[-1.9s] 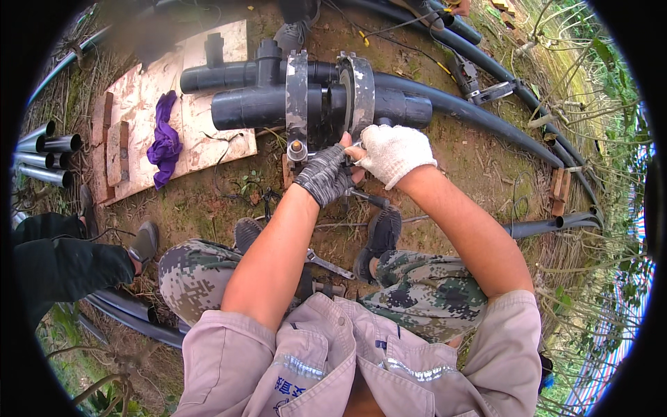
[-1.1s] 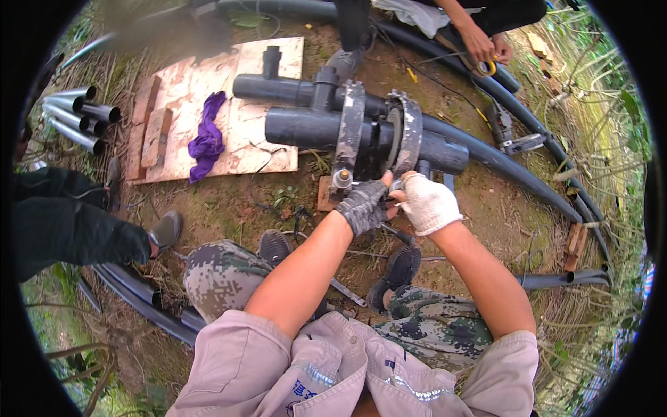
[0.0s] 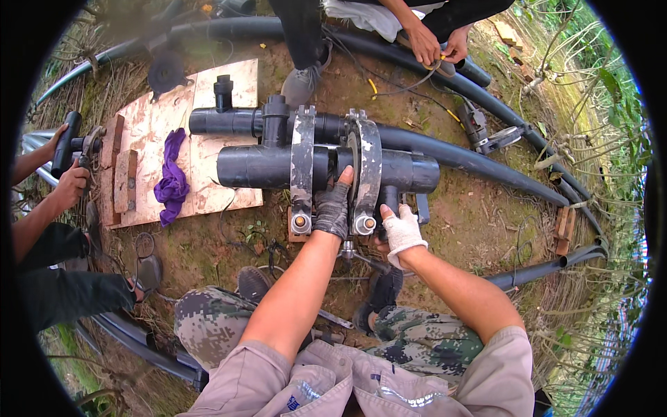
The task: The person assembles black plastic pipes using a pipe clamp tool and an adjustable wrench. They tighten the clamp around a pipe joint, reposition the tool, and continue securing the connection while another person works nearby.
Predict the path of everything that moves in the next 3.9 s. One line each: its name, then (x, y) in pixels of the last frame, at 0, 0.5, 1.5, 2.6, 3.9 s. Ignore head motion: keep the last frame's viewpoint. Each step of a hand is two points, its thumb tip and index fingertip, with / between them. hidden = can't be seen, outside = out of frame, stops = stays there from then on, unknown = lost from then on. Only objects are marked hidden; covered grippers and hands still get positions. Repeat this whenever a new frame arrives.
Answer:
left hand: (347, 166)/(350, 172) (348, 166)/(347, 173) (352, 164)/(349, 179) (376, 361)/(386, 344) (163, 305)/(180, 308)
right hand: (381, 207)/(391, 206) (381, 204)/(391, 207) (400, 223)/(398, 229) (357, 265)/(363, 256) (415, 253)/(423, 242)

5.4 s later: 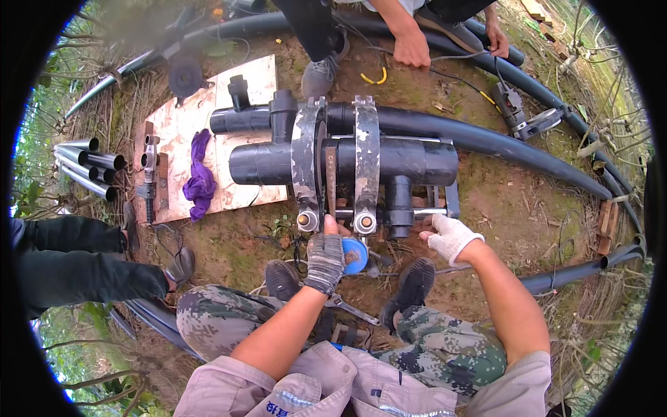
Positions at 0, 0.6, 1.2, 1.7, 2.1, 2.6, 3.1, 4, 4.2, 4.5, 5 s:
black plastic pipe tee fitting: (406, 163) (406, 163) (406, 163) (406, 163) (406, 163) (406, 163) (412, 162) (418, 161) (419, 157) (425, 161) (424, 160)
blue tape measure: (352, 256) (352, 256) (352, 255) (352, 255) (353, 255) (332, 300) (323, 293) stops
flat rusty metal blade: (331, 182) (332, 181) (331, 180) (329, 179) (329, 180) (300, 259) hidden hidden hidden hidden hidden
left hand: (326, 213)/(347, 235) (329, 215)/(345, 235) (329, 215)/(345, 234) (328, 214)/(347, 236) (327, 218)/(345, 238) (312, 277)/(321, 288) (381, 251)/(378, 244) (424, 225)/(415, 215) (411, 207)/(414, 206) (398, 189)/(420, 204) (392, 193)/(421, 221)
right hand: (423, 236)/(429, 227) (426, 235)/(431, 225) (426, 238)/(434, 230) (425, 239)/(431, 230) (423, 242)/(429, 233) (431, 218)/(438, 220) (446, 179)/(453, 151) (425, 201)/(432, 181) (412, 196)/(426, 158) (395, 194)/(420, 145) (393, 189)/(419, 142)

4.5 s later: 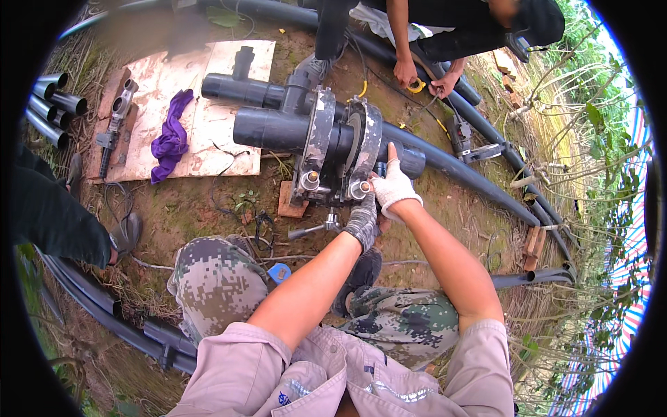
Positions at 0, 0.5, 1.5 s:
left hand: (369, 178)/(383, 195) (364, 181)/(385, 208) (326, 222)/(332, 225)
right hand: (369, 180)/(395, 146) (370, 175)/(395, 143) (400, 210)/(408, 210)

